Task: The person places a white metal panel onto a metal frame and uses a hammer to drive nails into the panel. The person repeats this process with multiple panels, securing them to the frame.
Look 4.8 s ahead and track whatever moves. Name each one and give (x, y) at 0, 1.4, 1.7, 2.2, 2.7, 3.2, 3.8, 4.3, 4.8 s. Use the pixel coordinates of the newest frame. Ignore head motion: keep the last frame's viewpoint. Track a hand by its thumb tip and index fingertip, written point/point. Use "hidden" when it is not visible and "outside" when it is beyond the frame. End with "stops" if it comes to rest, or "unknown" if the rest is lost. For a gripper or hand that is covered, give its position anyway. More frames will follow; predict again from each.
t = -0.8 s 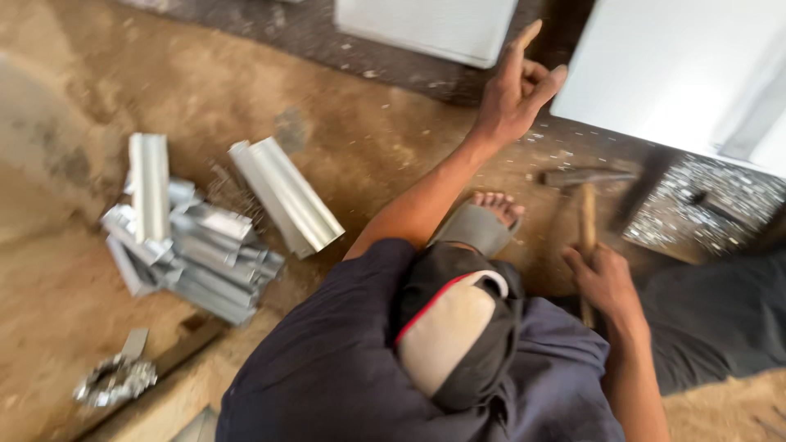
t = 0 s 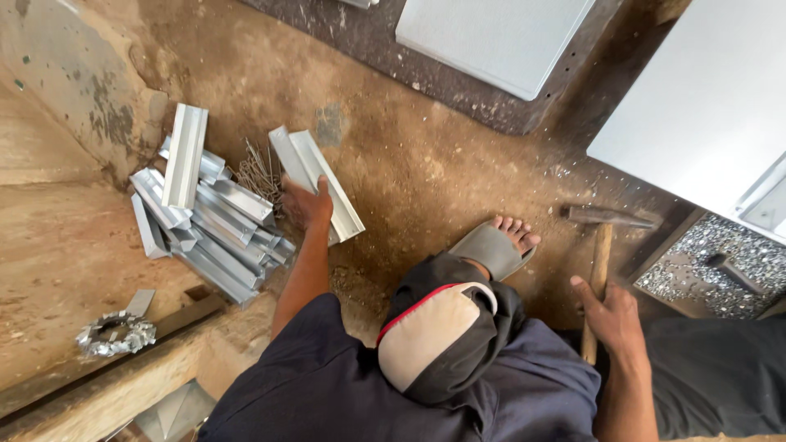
folded metal channel strip: (302, 176) (746, 45) (785, 47) (714, 137) (716, 156) (774, 66) (770, 69) (733, 130) (721, 147)
ribbed white metal panel: (712, 117) (712, 117) (712, 117) (712, 117) (712, 117) (712, 117) (712, 117) (712, 117) outside
left hand: (320, 184)/(285, 180) (743, 101)/(777, 23) (752, 108)/outside (723, 115)/(740, 106) (730, 129)/(749, 117) (734, 118)/(746, 107) (729, 120)/(743, 112) (724, 132)/(731, 76) (707, 142)/(672, 95)
right hand: (576, 281)/(590, 297) (696, 202)/(702, 206) (686, 189)/(693, 177) (665, 190)/(695, 167) (672, 197)/(712, 175) (675, 191)/(708, 168) (676, 190)/(708, 164) (678, 198)/(674, 207) (715, 224)/(719, 225)

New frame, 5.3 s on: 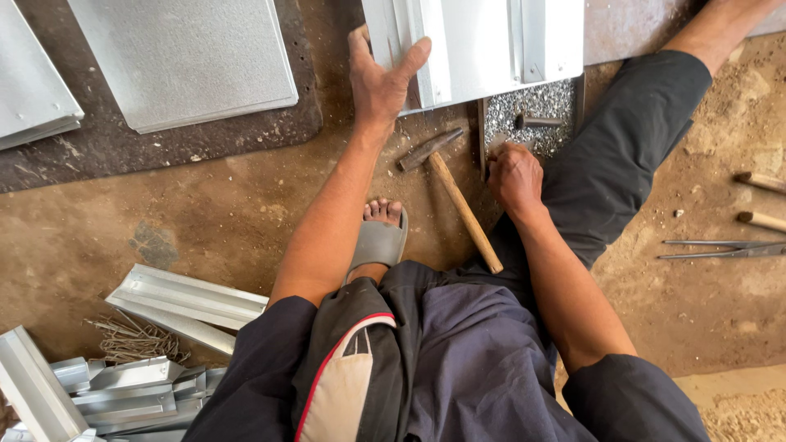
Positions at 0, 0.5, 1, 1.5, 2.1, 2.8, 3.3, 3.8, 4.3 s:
wooden-handled hammer: (457, 196) (457, 196) (457, 196) (457, 196) (457, 196) (457, 196) (454, 189) (494, 145) (493, 159)
folded metal channel strip: (425, 47) outside (427, 46) (431, 54) (429, 55) (425, 54) outside (425, 18) (430, 57)
ribbed white metal panel: (475, 44) outside (477, 48) (491, 58) (491, 60) (485, 54) outside (475, 16) (476, 58)
right hand: (496, 160)/(494, 160) (512, 139)/(512, 148) (471, 127)/(468, 123) (455, 102)/(451, 99) (453, 95)/(447, 94) (488, 94)/(483, 104) (450, 214)/(465, 207) (499, 175)/(499, 196) (497, 180)/(497, 195)

